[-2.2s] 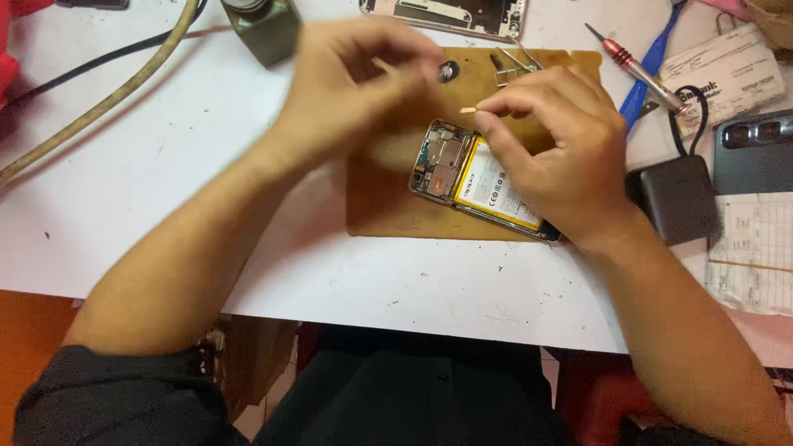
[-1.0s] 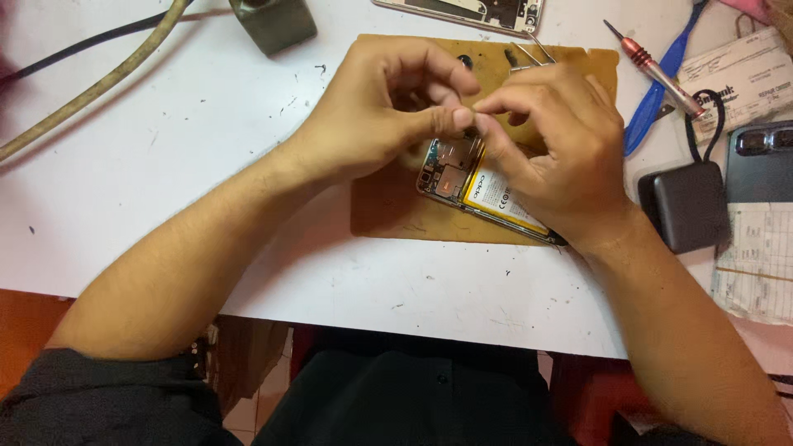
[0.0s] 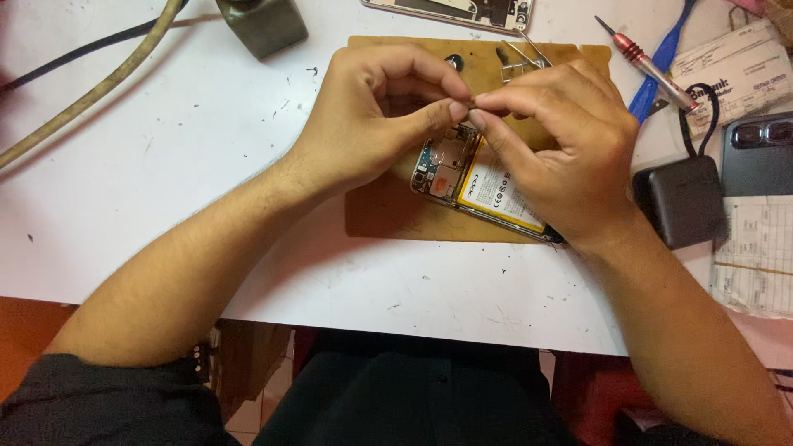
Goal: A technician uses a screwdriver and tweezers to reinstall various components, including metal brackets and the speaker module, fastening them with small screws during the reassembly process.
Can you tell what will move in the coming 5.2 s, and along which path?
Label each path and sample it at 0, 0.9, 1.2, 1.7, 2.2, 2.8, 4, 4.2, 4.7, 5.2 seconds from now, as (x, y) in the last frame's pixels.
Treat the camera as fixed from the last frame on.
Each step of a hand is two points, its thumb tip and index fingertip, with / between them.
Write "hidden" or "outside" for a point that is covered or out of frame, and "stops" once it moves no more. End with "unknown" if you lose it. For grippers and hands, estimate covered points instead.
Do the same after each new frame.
small metal bracket: (471, 105) (455, 124) stops
metal tweezers: (532, 51) (532, 51) (532, 51) (532, 51) (532, 51) (532, 51) (532, 51) (532, 51) (532, 51) (560, 73)
left hand: (464, 109)/(463, 98) (427, 113)/(443, 107) (434, 127)/(442, 120) (441, 134)/(447, 130) (435, 130)/(448, 128) (434, 120)/(434, 132) (428, 131)/(442, 137) (435, 129)/(450, 135) (434, 128)/(454, 125) (419, 78)/(447, 50)
right hand: (469, 106)/(481, 104) (463, 128)/(470, 124) (462, 127)/(471, 126) (475, 121)/(469, 119) (479, 135)/(467, 130) (484, 135)/(469, 129) (485, 132)/(470, 124) (486, 135)/(464, 126) (491, 133)/(476, 121) (575, 100)/(583, 98)

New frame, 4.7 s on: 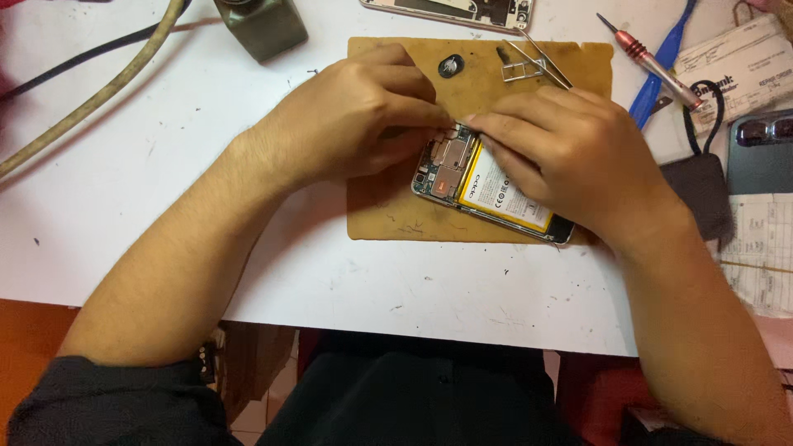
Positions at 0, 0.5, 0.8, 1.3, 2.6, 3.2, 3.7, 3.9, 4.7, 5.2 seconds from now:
metal tweezers: (543, 62) (557, 71) (567, 61) (509, 103) (504, 104) (517, 96) (537, 79) (526, 58) stops
left hand: (432, 128)/(451, 125) (417, 78)/(444, 49) (432, 84)/(468, 59) (429, 87)/(457, 58) (429, 88)/(457, 60) (437, 129)/(438, 121) (446, 152)/(446, 140) (451, 149)/(450, 136) (452, 150)/(449, 135) (440, 146)/(428, 141)
right hand: (489, 132)/(474, 120) (574, 98)/(583, 96) (594, 82)/(605, 65) (515, 101)/(526, 87) (511, 101)/(520, 91) (524, 95)/(531, 83) (529, 90)/(537, 65) (464, 126)/(466, 124) (457, 125)/(466, 130) (464, 139)/(463, 133)

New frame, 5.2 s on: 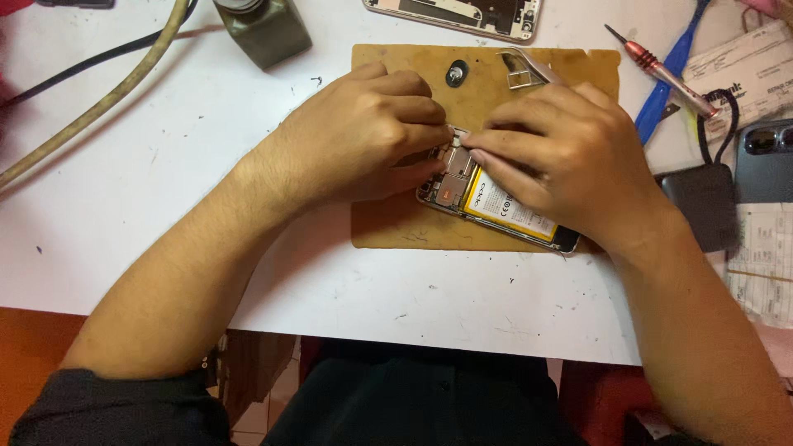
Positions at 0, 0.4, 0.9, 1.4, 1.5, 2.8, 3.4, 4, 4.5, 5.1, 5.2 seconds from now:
metal tweezers: (533, 66) (533, 66) (533, 66) (561, 87) (566, 88) (490, 91) (491, 92) (491, 95) (506, 107) (517, 115) (515, 120)
small black oval magnet: (456, 73) (456, 73) (456, 73) (453, 74) (452, 79) (442, 83) (441, 85) (441, 86) (443, 87) (450, 85) (450, 85)
left hand: (446, 154)/(433, 149) (447, 157)/(454, 140) (431, 103)/(459, 61) (460, 86)/(463, 72) (460, 93)/(461, 75) (442, 87)/(443, 72) (440, 87)/(443, 72) (439, 88)/(443, 72) (446, 96)/(453, 75) (463, 112)/(444, 112) (462, 109)/(435, 117)
right hand: (470, 147)/(469, 141) (477, 147)/(470, 136) (513, 108)/(510, 111) (569, 123)/(586, 93) (579, 114)/(593, 100) (499, 91)/(496, 88) (503, 85)/(501, 85) (500, 82)/(504, 91) (516, 93)/(517, 98) (514, 103)/(514, 101) (512, 112)/(511, 109)

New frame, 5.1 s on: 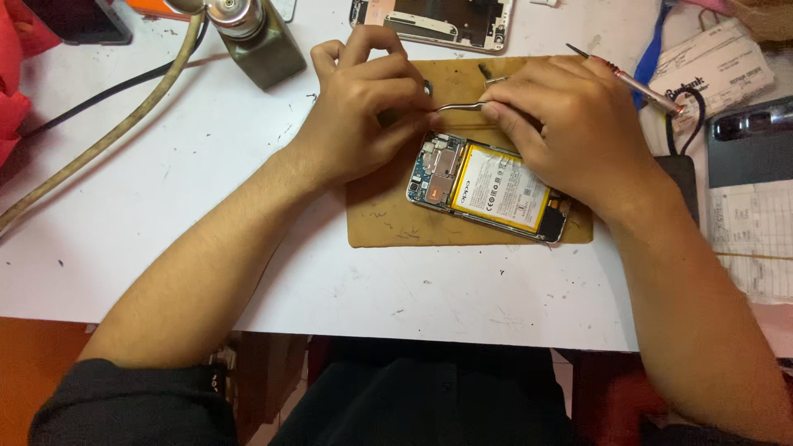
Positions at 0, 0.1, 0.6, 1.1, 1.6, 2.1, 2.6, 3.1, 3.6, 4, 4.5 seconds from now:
red and silver screwdriver: (632, 83) (632, 83) (632, 83) (626, 45) (522, 92) (488, 114) (498, 109) (501, 101) (492, 103) stops
left hand: (443, 116)/(426, 116) (441, 113)/(417, 120) (429, 94)/(417, 95) (401, 60)/(410, 58) (397, 101)/(406, 80) (389, 84)/(400, 67) (392, 88)/(408, 67) (394, 84)/(406, 63) (380, 80)/(398, 60) stops
right hand: (487, 104)/(488, 103) (487, 113)/(487, 111) (501, 120)/(503, 104) (620, 52)/(631, 41) (576, 116)/(540, 87) (540, 164)/(505, 130) (554, 153)/(518, 116) (554, 137)/(522, 106) (552, 144)/(516, 109) (550, 148)/(517, 111) (545, 144)/(513, 108)

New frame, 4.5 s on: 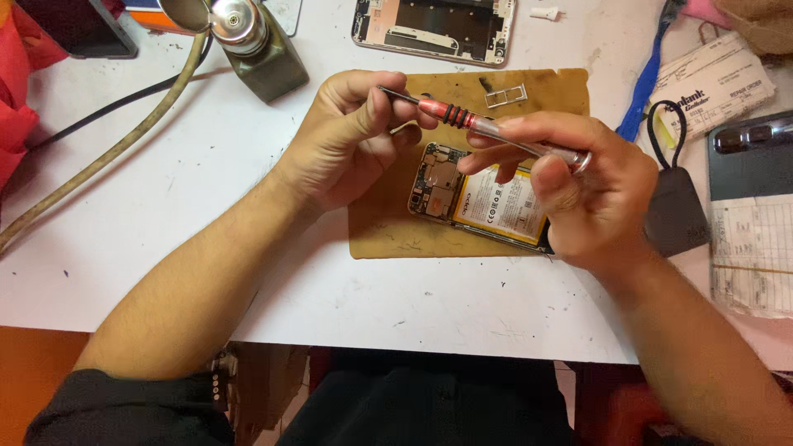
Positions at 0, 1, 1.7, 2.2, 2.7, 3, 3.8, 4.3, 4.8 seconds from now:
red and silver screwdriver: (487, 126) (539, 109) (509, 127) (505, 132) (440, 149) (438, 140) (423, 155) (429, 142) (435, 130)
left hand: (380, 101)/(398, 80) (433, 206)/(450, 188) (418, 198)/(441, 165) (414, 198)/(437, 163) (411, 176)/(385, 173) stops
right hand: (543, 169)/(511, 130) (581, 81)/(551, 101) (536, 103)/(515, 121) (526, 110)/(509, 125) (420, 118)/(481, 116) (437, 105)/(470, 117) (410, 110)/(432, 112) (445, 127)/(439, 123) (412, 120)/(437, 104)

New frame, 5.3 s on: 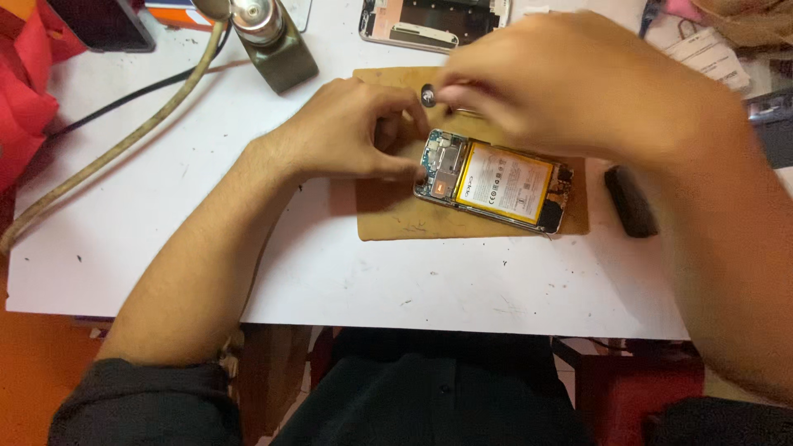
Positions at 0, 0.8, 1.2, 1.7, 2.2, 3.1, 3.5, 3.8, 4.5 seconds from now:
metal tweezers: (471, 114) (530, 107) (530, 76) (530, 76) (530, 76) (530, 76) (530, 76) (530, 76) hidden
red and silver screwdriver: (499, 82) (591, 60) (591, 60) (591, 60) (591, 60) (591, 60) (591, 60) (591, 60) hidden
opened phone with yellow-edged battery: (493, 181) (496, 183) (494, 179) (497, 147) (491, 149) (487, 154) (480, 162) stops
left hand: (414, 174)/(416, 138) (420, 205)/(454, 116) (426, 200)/(447, 132) (424, 168)/(454, 82) (416, 160)/(449, 81) (415, 192)/(455, 108) (415, 204)/(427, 147) (439, 134)/(438, 98) (401, 84)/(398, 56)
right hand: (460, 95)/(467, 108) (552, 121)/(567, 121) (507, 227)/(505, 129) (520, 133)/(511, 111) (531, 113)/(507, 111) (519, 127)/(502, 106) (502, 162)/(474, 129) (510, 142)/(485, 110) (449, 38)/(452, 44)

